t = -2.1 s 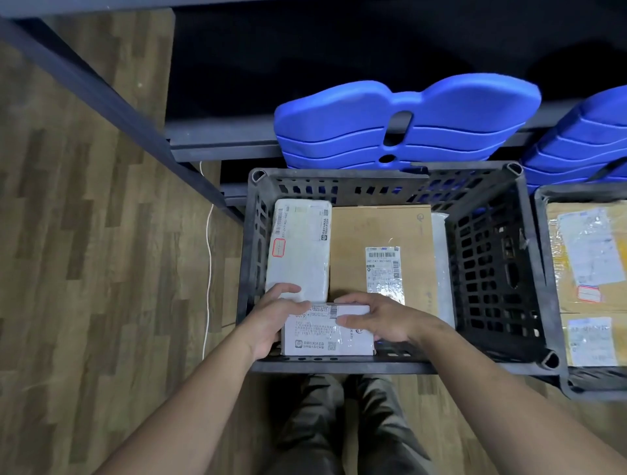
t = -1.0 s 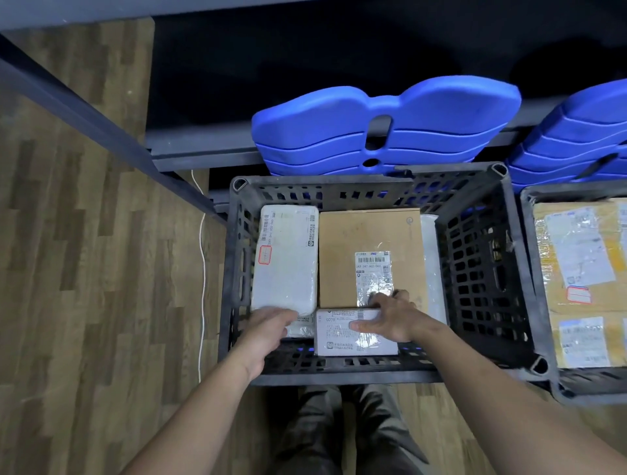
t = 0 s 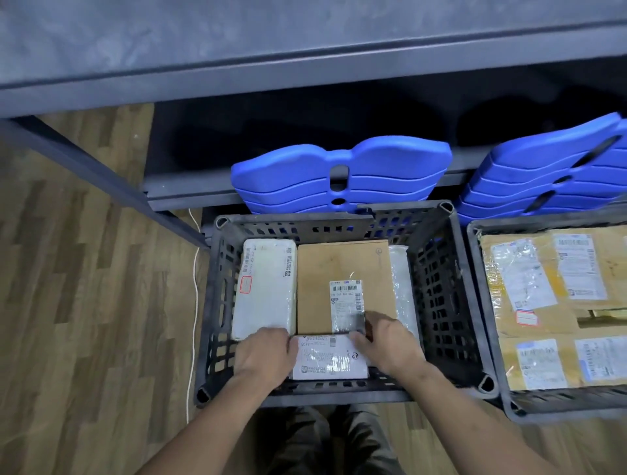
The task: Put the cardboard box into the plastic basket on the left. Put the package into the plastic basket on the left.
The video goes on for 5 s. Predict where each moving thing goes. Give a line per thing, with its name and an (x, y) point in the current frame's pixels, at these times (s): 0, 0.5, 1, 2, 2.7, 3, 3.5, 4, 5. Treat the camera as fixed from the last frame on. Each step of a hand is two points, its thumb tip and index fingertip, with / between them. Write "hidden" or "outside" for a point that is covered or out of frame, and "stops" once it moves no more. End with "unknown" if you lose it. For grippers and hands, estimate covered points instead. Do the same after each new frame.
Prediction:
small white cardboard box: (330, 357) (333, 380) (333, 380) hidden hidden hidden hidden hidden hidden
left hand: (294, 330)/(282, 341) (309, 283)/(281, 240) (265, 196)/(243, 150) outside outside outside outside outside (151, 88)/(196, 113)
right hand: (351, 332)/(367, 327) (358, 265)/(367, 225) (327, 182)/(350, 132) outside outside outside outside outside outside/(314, 4)

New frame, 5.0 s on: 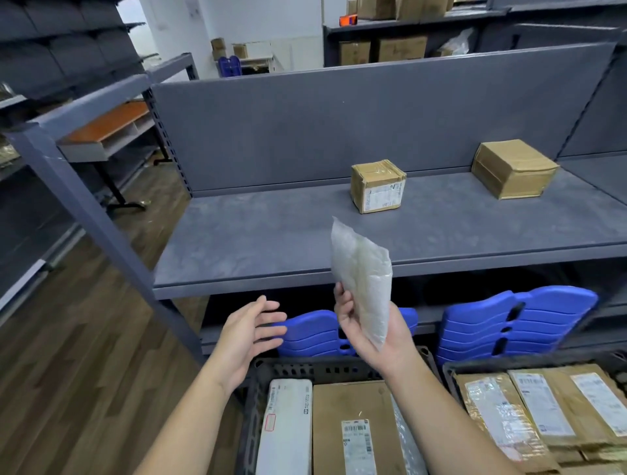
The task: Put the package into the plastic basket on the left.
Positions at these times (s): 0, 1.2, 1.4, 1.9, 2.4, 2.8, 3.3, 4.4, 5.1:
white plastic mailer package: (362, 279) (318, 268) (316, 278) (324, 264) (341, 254) (339, 292) (328, 266) (351, 308) (352, 412)
left hand: (263, 299)/(278, 307) (295, 246)/(283, 220) (294, 244)/(287, 236) (291, 231)/(287, 216) (276, 212)/(300, 248) (327, 281)/(334, 263) (311, 278)/(314, 272) (338, 330)/(330, 279) (340, 442)/(334, 393)
right hand: (345, 290)/(332, 277) (379, 288)/(367, 245) (354, 302)/(345, 259) (346, 280)/(339, 271) (363, 285)/(358, 274) (374, 284)/(381, 254) (369, 262)/(369, 288) (365, 316)/(378, 279) (354, 428)/(371, 386)

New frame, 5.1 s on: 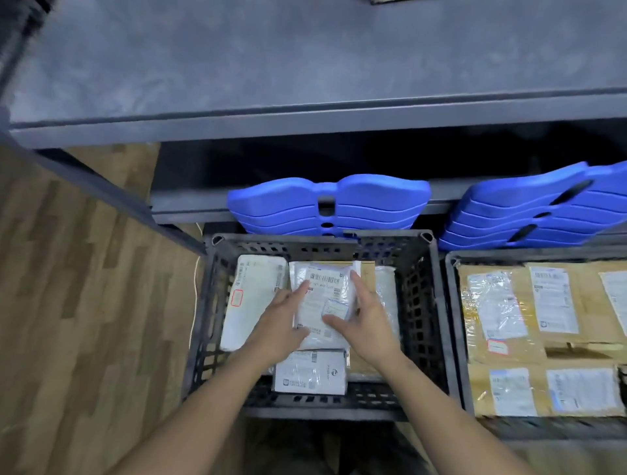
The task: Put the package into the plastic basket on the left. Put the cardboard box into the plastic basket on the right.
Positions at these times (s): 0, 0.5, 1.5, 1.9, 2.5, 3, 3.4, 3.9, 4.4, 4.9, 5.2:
white plastic mailer package: (323, 302) (370, 286) (377, 281) (370, 285) stops
small brown cardboard box: outside outside outside outside outside outside outside outside outside (291, 58) (309, 116)
left hand: (307, 327)/(305, 278) (360, 304)/(355, 270) (359, 301)/(360, 270) (344, 277)/(330, 255) (313, 260)/(293, 237) (297, 177)/(291, 157) outside outside outside outside (198, 28)/outside
right hand: (323, 317)/(352, 273) (370, 297)/(377, 273) (364, 299)/(372, 273) (363, 294)/(374, 289) (357, 255)/(371, 260) (367, 176)/(377, 136) (419, 32)/(428, 14) outside outside outside (378, 107)/outside

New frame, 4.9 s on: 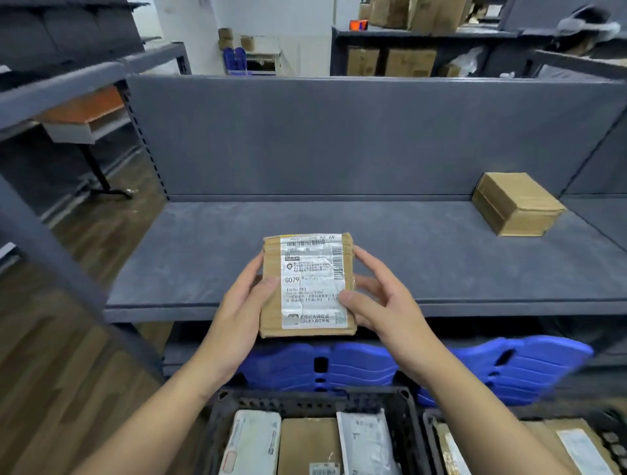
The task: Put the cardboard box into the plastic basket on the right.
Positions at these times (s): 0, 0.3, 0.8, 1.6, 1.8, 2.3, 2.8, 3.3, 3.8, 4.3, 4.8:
small brown cardboard box: (308, 284) (315, 314) (374, 351) (457, 367) (441, 375) (426, 343) (454, 337) (480, 340) (530, 358) (540, 365) (531, 387)
left hand: (277, 278)/(284, 252) (291, 325)/(298, 297) (396, 382)/(394, 378) (531, 434)/(468, 361) (598, 459)/(497, 357) (489, 359)/(445, 317) (393, 345)/(405, 335) (579, 404)/(512, 348) outside outside outside/(624, 410)
right hand: (335, 297)/(347, 248) (360, 347)/(366, 295) (482, 404)/(474, 339) (619, 428)/(550, 436) (543, 408)/(479, 437) (514, 424)/(562, 338) (563, 373)/(493, 362) outside/(539, 399) outside/(609, 419) outside outside

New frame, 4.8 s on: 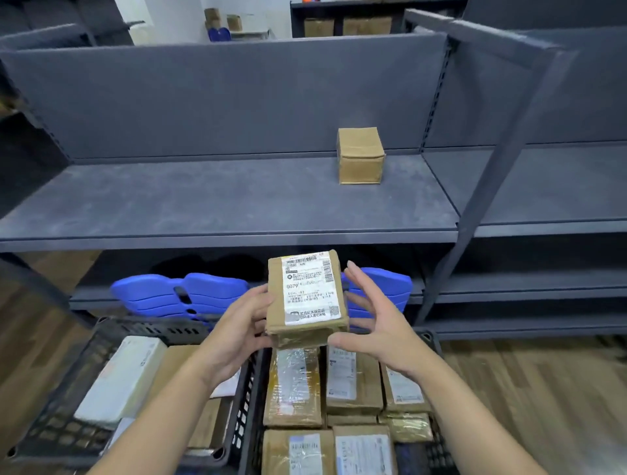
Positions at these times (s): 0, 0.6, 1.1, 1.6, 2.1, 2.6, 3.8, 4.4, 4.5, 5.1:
small brown cardboard box: (307, 297) (365, 276) (336, 282) (361, 269) (386, 306) (410, 432) (405, 455) (408, 449) stops
left hand: (280, 297)/(289, 287) (229, 295)/(251, 295) (363, 284)/(331, 259) (371, 252)/(378, 251) (395, 317)/(389, 298) (410, 424)/(413, 412) (405, 461)/(398, 416) (373, 358)/(347, 328) (369, 346)/(341, 315) (339, 215)/(332, 218)
right hand: (327, 342)/(344, 266) (371, 287)/(322, 294) (387, 297)/(357, 315) (411, 286)/(409, 271) (437, 307)/(433, 283) (441, 409)/(434, 391) (423, 467)/(415, 450) (389, 346)/(395, 315) (386, 331)/(395, 301) (387, 227)/(391, 217)

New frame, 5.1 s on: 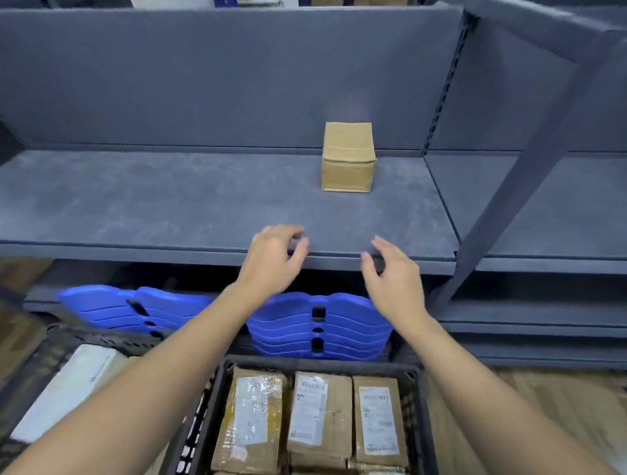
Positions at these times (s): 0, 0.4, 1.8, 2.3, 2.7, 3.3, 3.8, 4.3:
larger brown cardboard box: (349, 157) (349, 154) (262, 248) (216, 301) (173, 319) (188, 327) (189, 308) (256, 212)
left hand: (305, 240)/(301, 238) (337, 170)/(335, 166) (202, 143)/(229, 167) (154, 272)/(200, 248) (91, 291)/(155, 268) (22, 277)/(124, 261) (116, 359)/(162, 283) (10, 297)/(98, 261)
right hand: (365, 256)/(373, 242) (353, 176)/(367, 162) (292, 284)/(299, 227) (225, 368)/(267, 261) (280, 323)/(245, 269) (235, 322)/(221, 315) (253, 305)/(212, 321) (259, 282)/(269, 245)

